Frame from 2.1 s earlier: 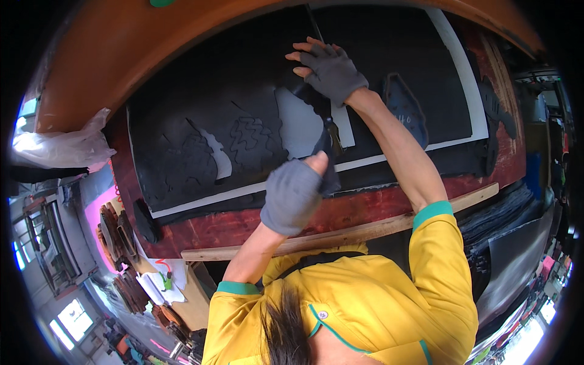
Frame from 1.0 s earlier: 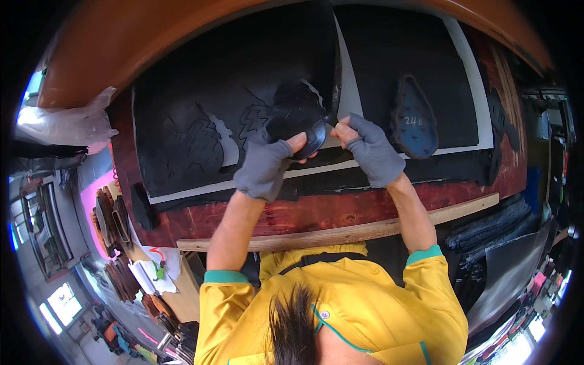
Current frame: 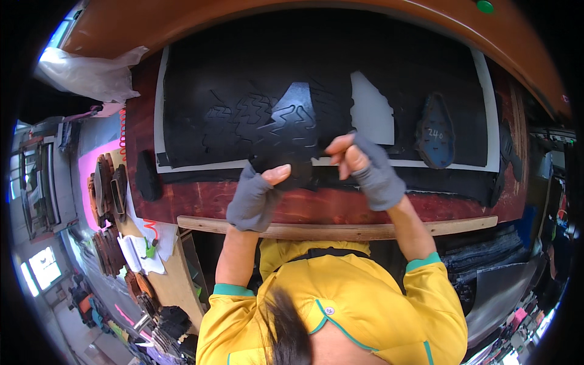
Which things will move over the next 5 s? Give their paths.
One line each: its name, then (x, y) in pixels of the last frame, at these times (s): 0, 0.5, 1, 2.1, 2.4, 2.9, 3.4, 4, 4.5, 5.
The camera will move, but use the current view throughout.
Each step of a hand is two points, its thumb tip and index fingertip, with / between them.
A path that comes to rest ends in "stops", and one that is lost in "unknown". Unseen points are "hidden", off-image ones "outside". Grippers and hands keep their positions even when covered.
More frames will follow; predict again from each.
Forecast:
large black sheet with cut-outs: (278, 78) (278, 78) (278, 78) (278, 78) (278, 78) (278, 78) (278, 78) (278, 78) (261, 87) (256, 89)
bunch of black cut pieces: (290, 132) (300, 183) (314, 187) (327, 165) (318, 160) (290, 152) (202, 176) (225, 151) (203, 144) (181, 137)
left hand: (282, 169)/(284, 149) (297, 211)/(298, 202) (301, 215)/(305, 207) (247, 187)/(264, 200) (277, 184)/(282, 194) (234, 184)/(250, 194) (182, 197)/(224, 182) (202, 176)/(204, 171) (192, 171)/(196, 161) (185, 163)/(192, 154)
right hand: (351, 147)/(335, 153) (371, 211)/(370, 224) (355, 179)/(339, 167) (361, 144)/(354, 140) (345, 144)/(338, 142) (331, 117)/(318, 121) (210, 199)/(204, 176) (189, 134)/(187, 94) (204, 155)/(189, 134) (200, 158)/(187, 142)

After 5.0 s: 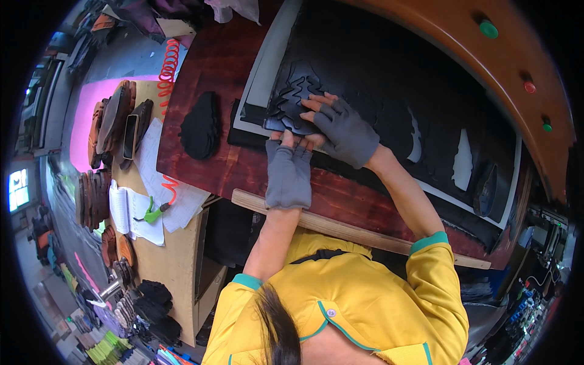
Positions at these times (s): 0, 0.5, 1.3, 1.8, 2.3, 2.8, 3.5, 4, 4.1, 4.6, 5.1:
large black sheet with cut-outs: (397, 100) (388, 89) (403, 90) (407, 92) (407, 92) (407, 92) (404, 90) (396, 85) stops
bunch of black cut pieces: (297, 100) (417, 54) (455, 87) (478, 117) (457, 148) (480, 128) (427, 141) (494, 126) (502, 135) (418, 125) (393, 130)
left hand: (283, 131)/(288, 125) (282, 133)/(293, 130) (358, 151)/(365, 145) (395, 189)/(392, 170) (395, 140)/(395, 125) (401, 187)/(400, 170) (416, 167)/(421, 165) (405, 177)/(407, 177) (420, 196)/(415, 193) (410, 141)/(403, 120) (400, 142)/(395, 126)
right hand: (310, 134)/(304, 110) (397, 46)/(399, 45) (463, 94)/(462, 89) (496, 141)/(488, 130) (467, 158)/(463, 150) (469, 149)/(489, 139) (433, 172)/(438, 146) (506, 132)/(501, 132) (512, 151)/(508, 149) (426, 185)/(446, 165) (427, 105)/(429, 101)

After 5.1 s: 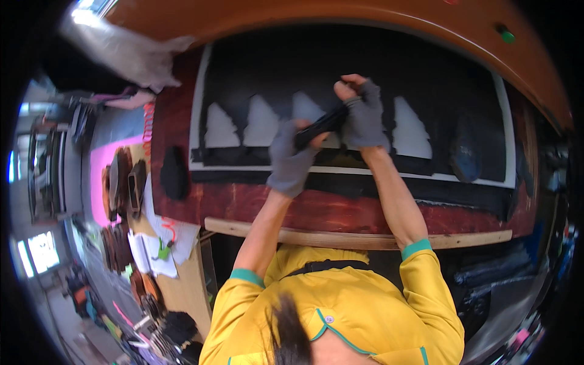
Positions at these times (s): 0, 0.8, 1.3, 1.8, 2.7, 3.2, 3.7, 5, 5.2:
blue metal cutting die marked 240: (465, 151) (465, 151) (465, 151) (465, 151) (465, 151) (459, 130) (468, 136) (226, 100) (231, 83)
large black sheet with cut-outs: (306, 82) (306, 82) (306, 82) (315, 84) (314, 85) (310, 85) (315, 108) (303, 91) (303, 91)
bunch of black cut pieces: (321, 126) (170, 178) (180, 168) stops
left hand: (325, 135)/(310, 122) (159, 187)/(165, 181) (175, 186)/(159, 195) (216, 132)/(202, 123) (203, 106)/(189, 99) (192, 130)/(182, 126) (210, 141)/(202, 133) (223, 134)/(217, 118) (221, 135)/(212, 120)
right hand: (343, 85)/(347, 80) (378, 72)/(371, 76) (381, 118)/(387, 119) (411, 154)/(423, 162) (406, 191)/(419, 192) (442, 137)/(477, 140) (460, 153)/(479, 130) (232, 140)/(240, 97) (246, 155)/(255, 116)

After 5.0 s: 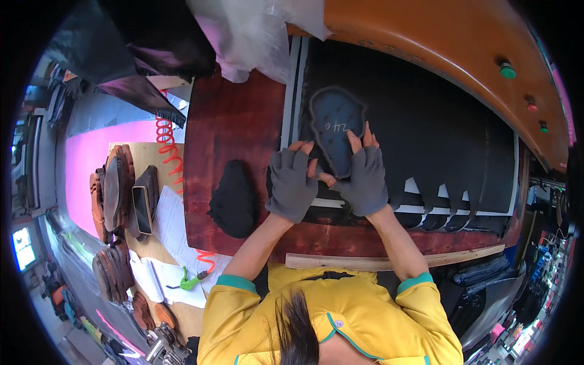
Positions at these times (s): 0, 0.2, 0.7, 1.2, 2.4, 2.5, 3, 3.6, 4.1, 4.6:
blue metal cutting die marked 240: (338, 128) (351, 110) (351, 110) (351, 110) (351, 110) (354, 119) (405, 170) (401, 164) (436, 131) hidden
red sliding press table with wooden edge: (383, 240) (383, 240) (378, 200) (423, 181) (429, 243) (429, 243) (429, 243) (429, 243) (448, 218) (433, 169)
left hand: (311, 164)/(310, 144) (315, 167)/(308, 147) (362, 131)/(350, 107) (474, 165)/(494, 155) (355, 150)/(330, 128) (351, 157)/(321, 133) (330, 188)/(324, 182) (371, 199)/(378, 179) (381, 152)/(387, 136) (380, 182)/(377, 174)
right hand: (324, 173)/(354, 129) (340, 192)/(370, 157) (370, 217)/(378, 219) (379, 178)/(386, 180) (362, 172)/(392, 148) (338, 150)/(375, 111) (402, 187)/(411, 125) (379, 193)/(408, 177) (435, 148)/(479, 153) (401, 191)/(422, 175)

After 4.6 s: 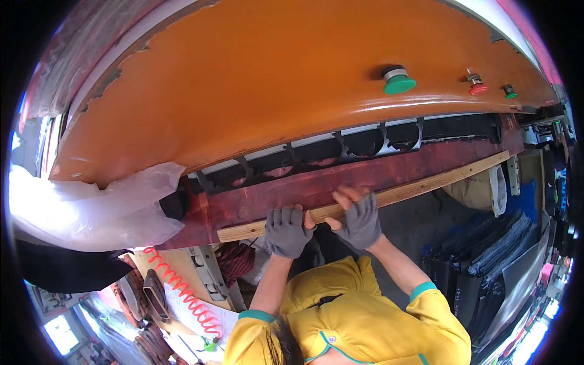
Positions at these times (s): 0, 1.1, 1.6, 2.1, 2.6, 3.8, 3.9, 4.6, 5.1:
blue metal cutting die marked 240: hidden (266, 165) (330, 205) (331, 195) (329, 171) hidden hidden (308, 159) (383, 195)
red sliding press table with wooden edge: (333, 182) (346, 293) (346, 293) (346, 293) (346, 293) (358, 177) (360, 174) (370, 283) (370, 283)
left hand: (306, 213)/(299, 207) (291, 198)/(250, 186) (296, 241)/(289, 245) (290, 248)/(279, 253) (308, 220)/(289, 205) (319, 205)/(311, 203) (318, 202)/(312, 203) (333, 197)/(290, 176) (328, 231)/(320, 233)
right hand: (326, 215)/(340, 187) (276, 199)/(282, 157) (332, 231)/(335, 161) (333, 219)/(337, 169) (335, 207)/(357, 183) (329, 197)/(339, 195) (329, 194)/(339, 193) (315, 189)/(326, 147) (383, 215)/(381, 152)

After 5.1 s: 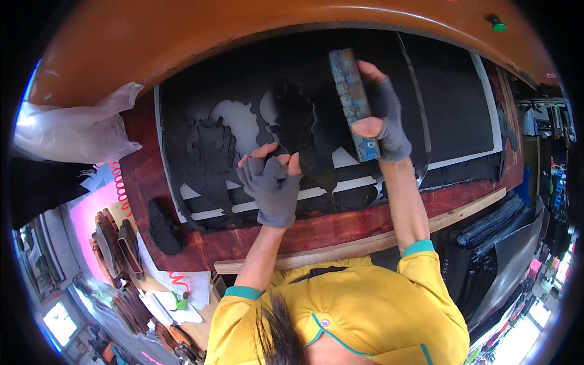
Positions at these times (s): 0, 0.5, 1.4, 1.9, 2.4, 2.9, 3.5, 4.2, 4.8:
blue metal cutting die marked 240: (354, 105) (349, 107) hidden hidden hidden (324, 70) (398, 94) (398, 83) hidden
red sliding press table with wooden edge: (342, 226) (342, 226) (356, 113) (347, 97) (348, 109) (366, 187) (366, 187) (377, 206) (387, 114)
left hand: (296, 158)/(285, 158) (331, 160)/(317, 141) outside (315, 121)/(302, 107) (318, 137)/(309, 141) (346, 121)/(309, 82) (345, 152)/(334, 135) (359, 137)/(353, 118) (375, 40)/outside
right hand: (354, 128)/(353, 65) (345, 143)/(369, 112) (333, 128)/(345, 126) (325, 118)/(337, 116) (328, 128)/(339, 128) (327, 105)/(338, 55) (394, 126)/(406, 75) (386, 108)/(415, 87) (355, 122)/(364, 121)

